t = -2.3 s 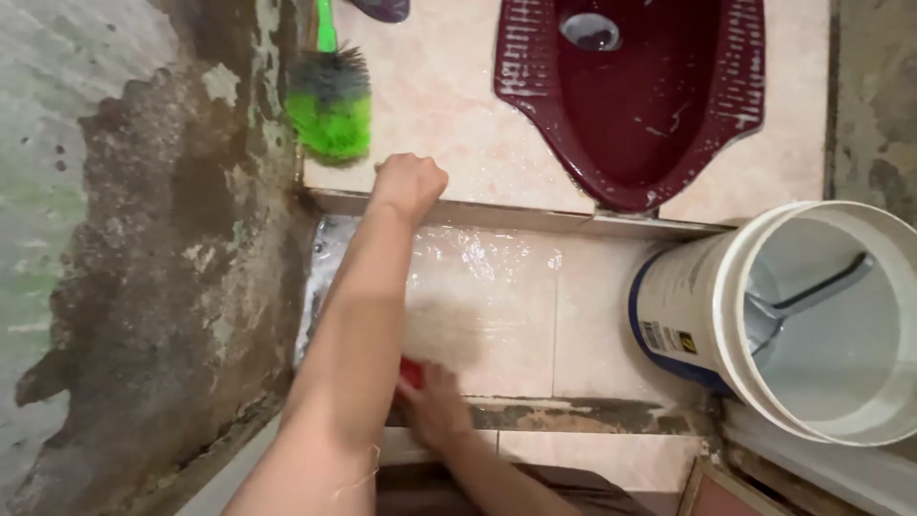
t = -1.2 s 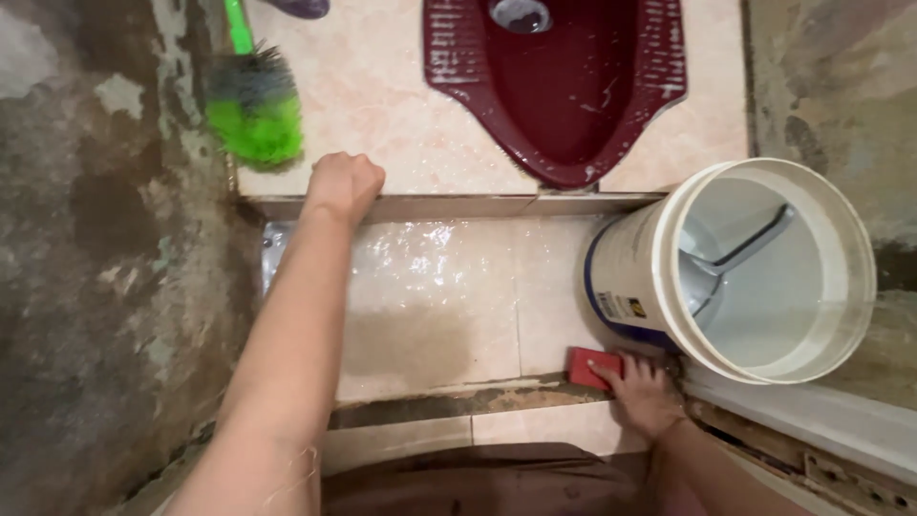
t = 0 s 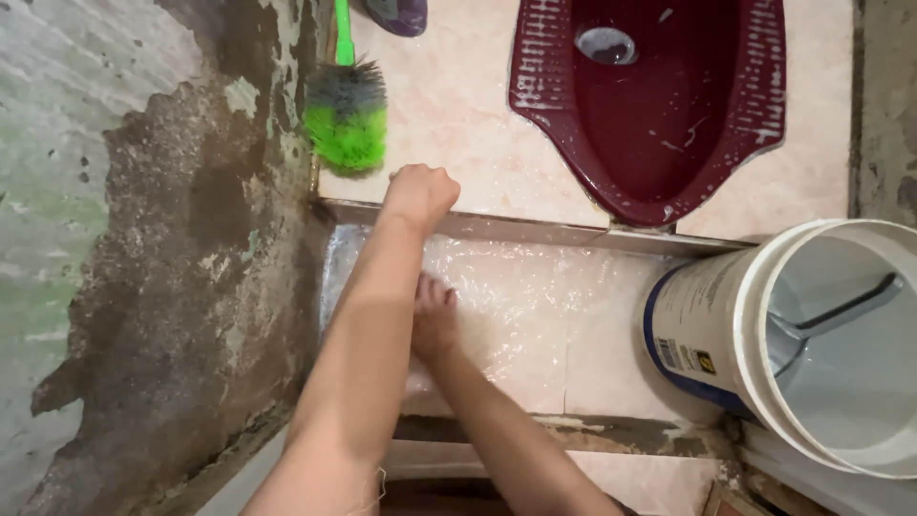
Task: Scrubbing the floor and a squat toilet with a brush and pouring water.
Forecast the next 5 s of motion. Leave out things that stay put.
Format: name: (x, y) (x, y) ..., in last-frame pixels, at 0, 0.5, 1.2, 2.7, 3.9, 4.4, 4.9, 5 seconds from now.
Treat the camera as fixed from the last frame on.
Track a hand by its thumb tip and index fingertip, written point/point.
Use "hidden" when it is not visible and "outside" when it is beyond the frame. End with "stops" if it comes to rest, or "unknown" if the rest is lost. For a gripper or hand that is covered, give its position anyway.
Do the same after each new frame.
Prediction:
red scrub brush: (436, 291) (605, 291) (426, 274) (639, 390) (734, 292) (665, 311) (589, 331) (600, 298)
white plastic bucket: (817, 344) (817, 344) (817, 344) (826, 346) (697, 353) (749, 323) (860, 351) (860, 355)
grey water dipper: (787, 344) (787, 344) (787, 344) (746, 343) (638, 343) (664, 314) (745, 335) (747, 346)
left hand: (426, 198)/(434, 201) (426, 196)/(433, 194) (425, 199)/(431, 201) (729, 340)/(687, 325) (558, 319)/(536, 318) (618, 307)/(583, 294) (756, 369)/(680, 336) (743, 375)/(677, 345)
right hand: (408, 317)/(410, 287) (578, 316)/(615, 281) (429, 301)/(442, 270) (628, 437)/(642, 393) (697, 304)/(737, 281) (623, 410)/(660, 396) (568, 351)/(595, 325) (570, 312)/(612, 295)

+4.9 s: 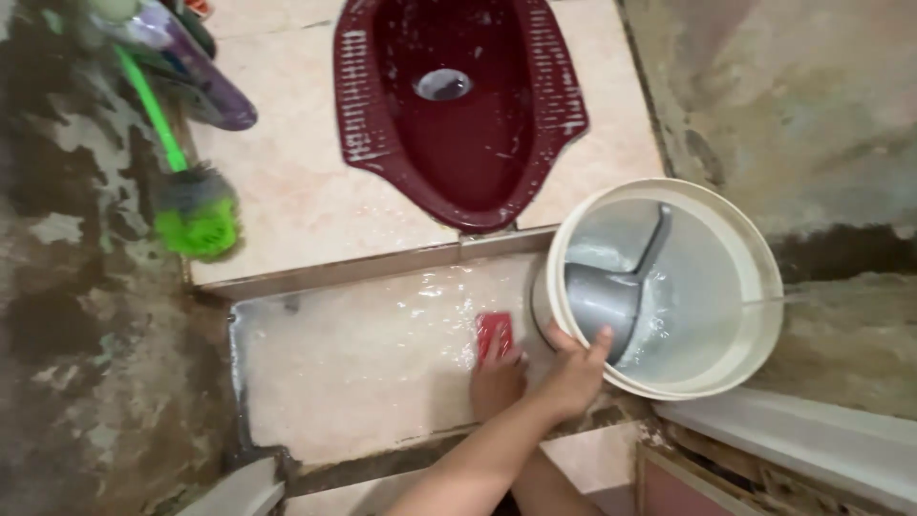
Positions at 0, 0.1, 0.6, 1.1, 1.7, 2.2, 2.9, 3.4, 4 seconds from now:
red scrub brush: (494, 338) (500, 305) (468, 273) (444, 266) (515, 218) (604, 134) (613, 140) stops
white plastic bucket: (662, 290) (661, 293) (642, 295) stops
grey water dipper: (603, 302) (607, 311) (620, 317) (620, 317) (620, 317) (620, 317) (604, 290) (713, 245) (432, 112)
left hand: (604, 330)/(554, 319) (594, 338)/(555, 328) (310, 261)/(284, 230) (301, 264)/(308, 234) (307, 269)/(307, 233) (387, 262)/(315, 225) (364, 329)/(315, 285) (359, 297)/(325, 255) (388, 280)/(315, 217)
right hand: (480, 362)/(500, 331) (478, 326)/(510, 299) (459, 268)/(499, 287) (423, 268)/(479, 281) (479, 226)/(534, 215) (626, 134)/(625, 113) (598, 320)/(592, 315) (737, 291)/(719, 320) (485, 161)/(505, 183)

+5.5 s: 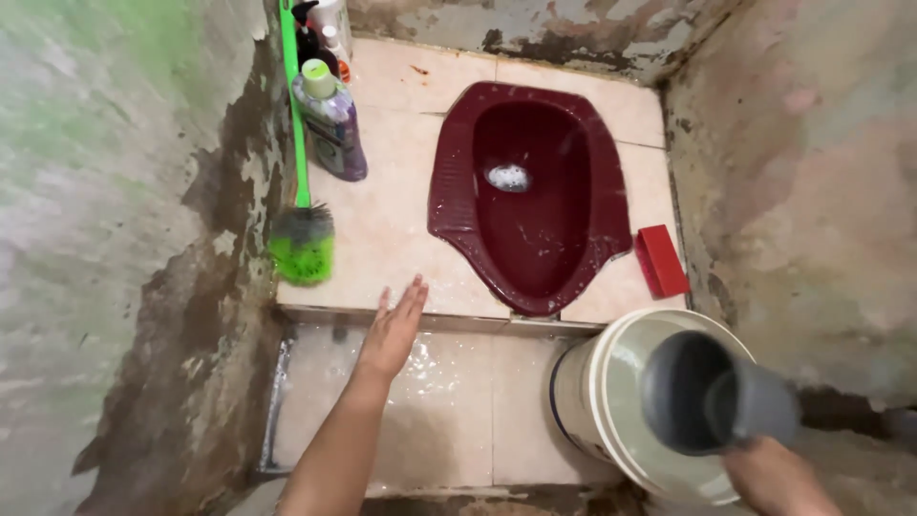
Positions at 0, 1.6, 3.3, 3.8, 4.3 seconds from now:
grey water dipper: (712, 394) (552, 244) hidden (691, 190) (614, 47)
left hand: (395, 324)/(419, 281) (459, 278)/(457, 255) (436, 315)/(379, 241) (435, 320)/(380, 247) (435, 322)/(383, 250)
right hand: (725, 443)/(733, 446) (583, 291)/(598, 288) unknown

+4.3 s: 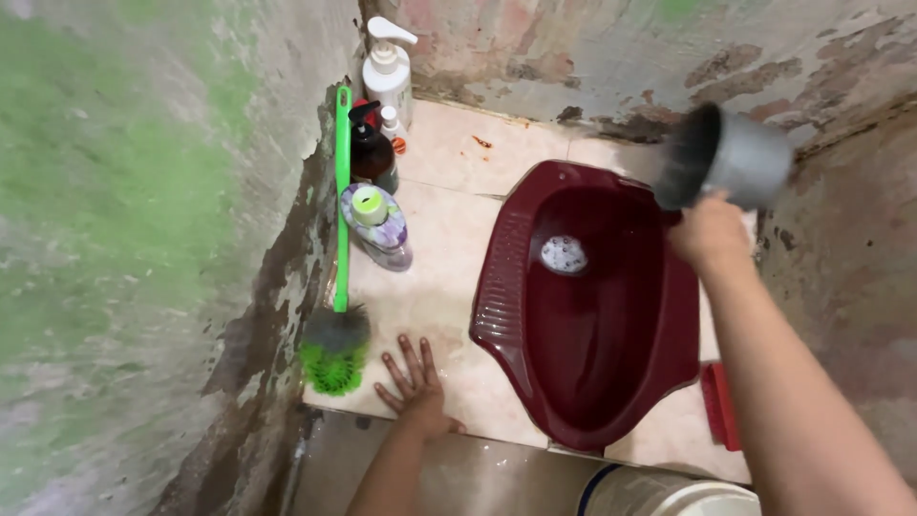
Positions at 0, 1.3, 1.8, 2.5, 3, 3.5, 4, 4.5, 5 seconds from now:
grey water dipper: (725, 159) hidden hidden (603, 321) (664, 190) (520, 141) (501, 124) stops
small white bottle with orange label: (394, 132) (394, 132) (394, 132) (394, 132) (394, 132) (394, 132) (386, 152) (375, 109) (388, 121)

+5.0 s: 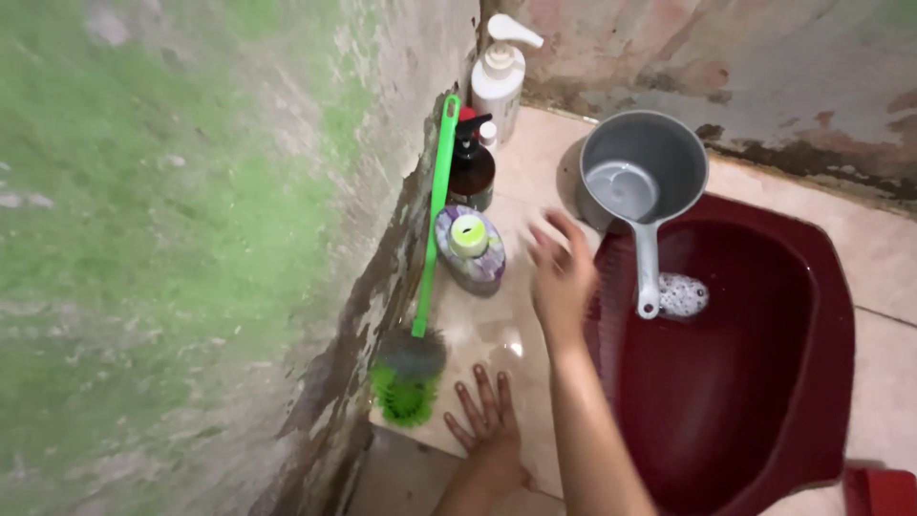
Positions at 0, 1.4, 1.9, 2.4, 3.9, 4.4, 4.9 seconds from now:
grey water dipper: (642, 169) hidden hidden hidden outside outside outside
purple bottle with green cap: (470, 248) (492, 259) (503, 234) (502, 239) (516, 339) (501, 279) (500, 324)
left hand: (539, 487)/(498, 375) (531, 309)/(463, 286) (534, 273)/(461, 233) (532, 257)/(468, 215) (523, 343)/(490, 316) (515, 306)/(490, 304) outside/(629, 488)

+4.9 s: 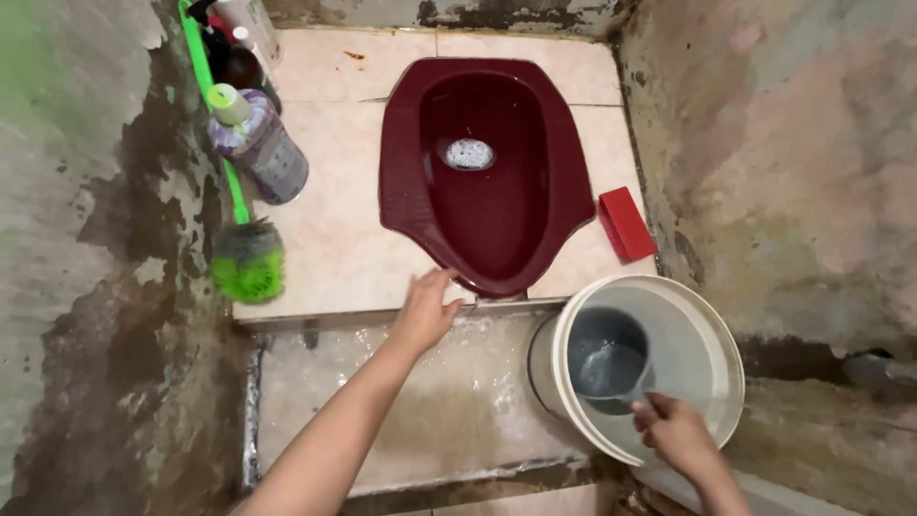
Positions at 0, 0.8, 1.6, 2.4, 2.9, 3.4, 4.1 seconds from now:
grey water dipper: (609, 357) (623, 187) (618, 371) (683, 220) (681, 345) (639, 394) (598, 394)
green toilet brush: (238, 205) (238, 205) (238, 205) (238, 205) (238, 205) (253, 189) (389, 265)
left hand: (459, 298)/(452, 268) (464, 194)/(458, 196) (366, 336)/(359, 308) (576, 240)/(583, 228) (410, 250)/(401, 229) (287, 209)/(278, 201) (363, 291)/(373, 281)
right hand: (635, 405)/(638, 402) (625, 303)/(634, 274) (623, 405)/(627, 402) (672, 325)/(689, 296) (701, 425)/(712, 409) (662, 439)/(670, 422) (600, 373)/(630, 316)

